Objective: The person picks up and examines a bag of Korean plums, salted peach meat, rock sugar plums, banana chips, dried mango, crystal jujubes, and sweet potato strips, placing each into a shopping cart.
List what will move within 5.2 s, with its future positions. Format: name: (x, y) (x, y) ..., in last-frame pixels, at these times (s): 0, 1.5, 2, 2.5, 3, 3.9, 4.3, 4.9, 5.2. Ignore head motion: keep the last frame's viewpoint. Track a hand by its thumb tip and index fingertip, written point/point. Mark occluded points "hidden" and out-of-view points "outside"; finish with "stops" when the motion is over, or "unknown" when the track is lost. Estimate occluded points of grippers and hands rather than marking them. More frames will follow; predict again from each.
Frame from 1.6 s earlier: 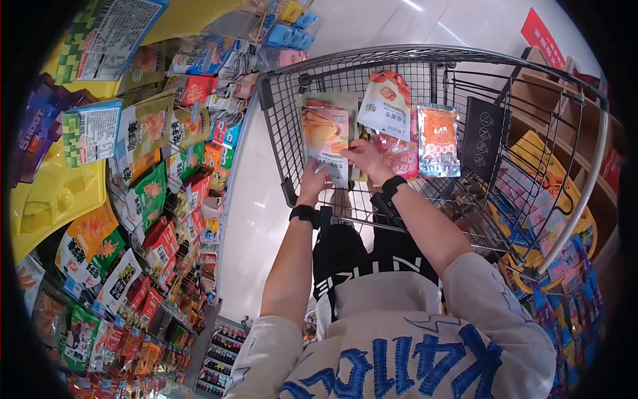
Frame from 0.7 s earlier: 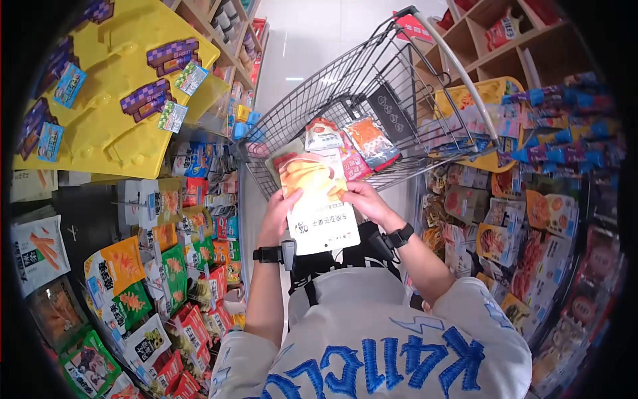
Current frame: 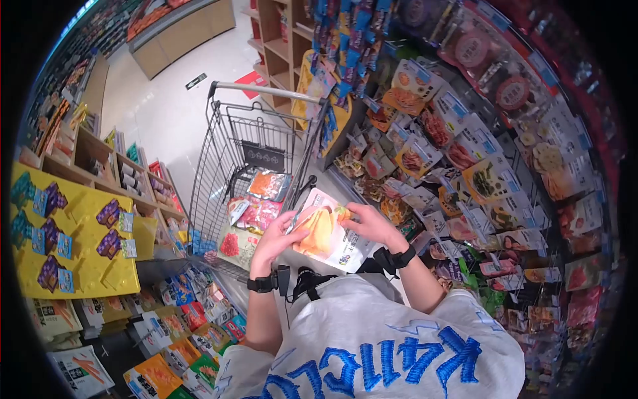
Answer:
white and orange dried mango bag: (330, 230) (520, 216) (525, 230) (534, 243) (527, 231) (533, 233) (537, 225) (533, 228) (530, 236)
left hand: (308, 233)/(302, 215) (511, 227)/(511, 220) (515, 243)/(515, 230) (522, 265)/(525, 240) (514, 248)/(513, 237) (515, 252)/(518, 234) (524, 258)/(528, 232) (514, 229)/(514, 222) (519, 243)/(518, 233)
right hand: (344, 222)/(342, 211) (513, 242)/(512, 236) (516, 254)/(515, 248) (522, 267)/(522, 255) (524, 268)/(529, 258) (519, 260)/(518, 254) (513, 259)/(530, 246) (534, 257)/(544, 250) (528, 259)/(531, 251)

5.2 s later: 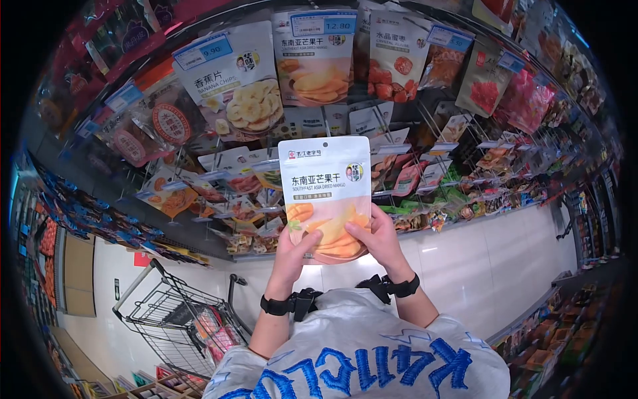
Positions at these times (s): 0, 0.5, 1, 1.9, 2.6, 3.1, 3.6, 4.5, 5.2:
white and orange dried mango bag: (326, 199) (322, 226) (329, 236) (331, 207) (340, 199) (334, 201) (323, 158) (326, 86) (327, 82)
left hand: (315, 231)/(312, 213) (319, 235)/(318, 219) (312, 236)/(314, 223) (278, 219)/(303, 210) (278, 213)/(307, 205) (315, 225)/(312, 211) (317, 192)/(300, 171) (318, 119)/(300, 95) (323, 110)/(307, 92)
right hand: (350, 225)/(351, 204) (346, 229)/(346, 215) (344, 236)/(343, 221) (392, 205)/(351, 209) (408, 199)/(358, 202) (358, 226)/(353, 208) (367, 115)/(368, 93) (455, 21)/outside (359, 99)/(371, 77)

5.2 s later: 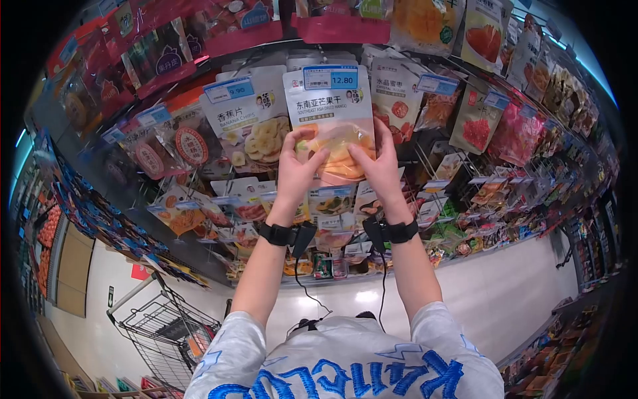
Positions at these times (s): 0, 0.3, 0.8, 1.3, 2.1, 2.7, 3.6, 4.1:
white and orange dried mango bag: (331, 125) (330, 125) (321, 107) stops
white and red crystal jujube bag: (196, 341) (196, 341) (196, 341) (196, 341) (196, 341) (196, 341) (178, 385) (183, 375)
left hand: (326, 150)/(314, 134) (331, 151)/(319, 134) (337, 220)/(313, 191) (255, 313)/(252, 298) (179, 385)/(181, 381) (193, 382)/(196, 380) (175, 387)/(175, 385) (164, 397)/(162, 385)
right hand: (356, 141)/(368, 122) (356, 153)/(362, 141) (362, 211)/(354, 198) (266, 304)/(260, 299) (173, 364)/(174, 365) (189, 367)/(195, 366) (173, 363)/(180, 364) (164, 356)/(168, 356)

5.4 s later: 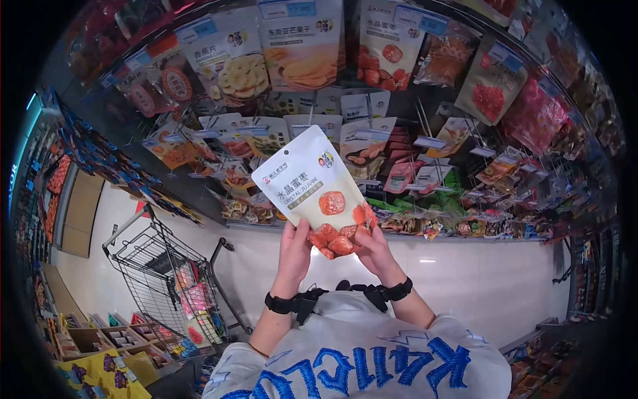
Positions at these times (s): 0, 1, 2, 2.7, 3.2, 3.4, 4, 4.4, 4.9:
white and red crystal jujube bag: (316, 192) (368, 164) (389, 150) (376, 142) (381, 154) (376, 158) (385, 204) (377, 164) (388, 181)
left hand: (301, 220)/(305, 207) (348, 202)/(343, 183) (353, 168)/(361, 158) (387, 188)/(368, 155) (370, 186)/(368, 169) (373, 182)/(368, 170) (375, 191)/(373, 178) (370, 189)/(361, 169) (356, 175)/(365, 161)
right hand: (355, 234)/(356, 206) (361, 209)/(367, 194) (401, 198)/(405, 171) (393, 199)/(405, 167) (409, 182)/(406, 169) (409, 184)/(409, 172) (404, 194)/(410, 181) (407, 189)/(416, 168) (441, 181)/(416, 167)

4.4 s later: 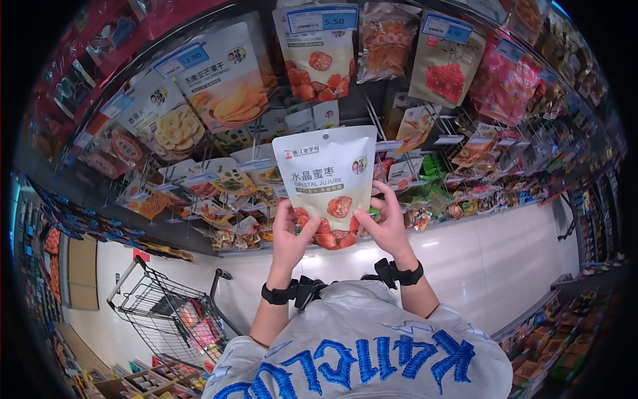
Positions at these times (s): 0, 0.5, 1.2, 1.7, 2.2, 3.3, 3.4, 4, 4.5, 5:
white and red crystal jujube bag: (327, 187) (339, 205) (332, 179) (333, 163) (316, 119) (323, 91) (325, 90) (325, 86) (312, 74) (312, 74)
left hand: (318, 221)/(305, 201) (295, 214)/(306, 193) (294, 213)/(301, 187) (266, 175)/(296, 157) (311, 151)/(295, 134) (322, 124)/(305, 105) (321, 120)/(303, 103) (329, 117)/(314, 100) (345, 168)/(314, 137) (252, 289)/(239, 272)
right hand: (357, 212)/(365, 186) (392, 199)/(364, 185) (393, 202)/(359, 186) (398, 180)/(362, 147) (384, 76)/(365, 67) (391, 37)/(360, 25) (388, 38)/(359, 26) (356, 117)/(370, 93) (371, 160)/(375, 127) (289, 291)/(284, 279)

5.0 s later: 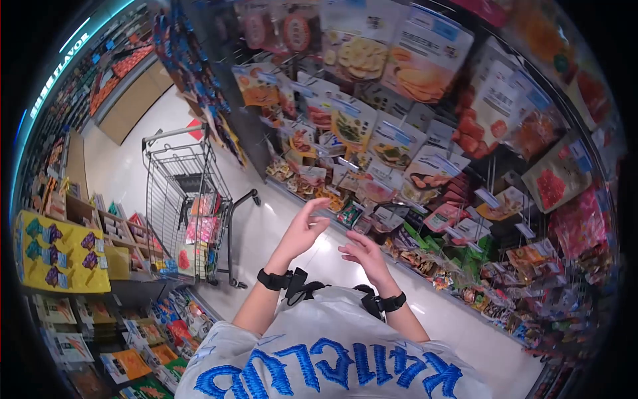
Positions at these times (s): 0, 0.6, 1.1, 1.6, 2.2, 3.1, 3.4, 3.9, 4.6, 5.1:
metal wire shopping cart: (187, 209) (187, 209) (187, 209) (185, 208) (191, 218) (232, 228) (253, 233) (266, 241) (282, 256) (282, 257)
left hand: (327, 220)/(325, 199) (199, 248)/(196, 240) (189, 246)/(184, 249) (202, 247)/(192, 246) (217, 263)/(204, 261) (266, 296)/(244, 290) (285, 305)/(260, 297) (302, 311)/(278, 303) (325, 322)/(299, 320) (312, 314)/(304, 316)
right hand: (348, 246)/(347, 234) (214, 244)/(216, 239) (202, 211)/(201, 202) (201, 197)/(194, 184) (217, 215)/(209, 198) (279, 255)/(266, 230) (313, 257)/(289, 237) (331, 271)/(310, 245) (349, 292)/(333, 264) (358, 291)/(339, 269)

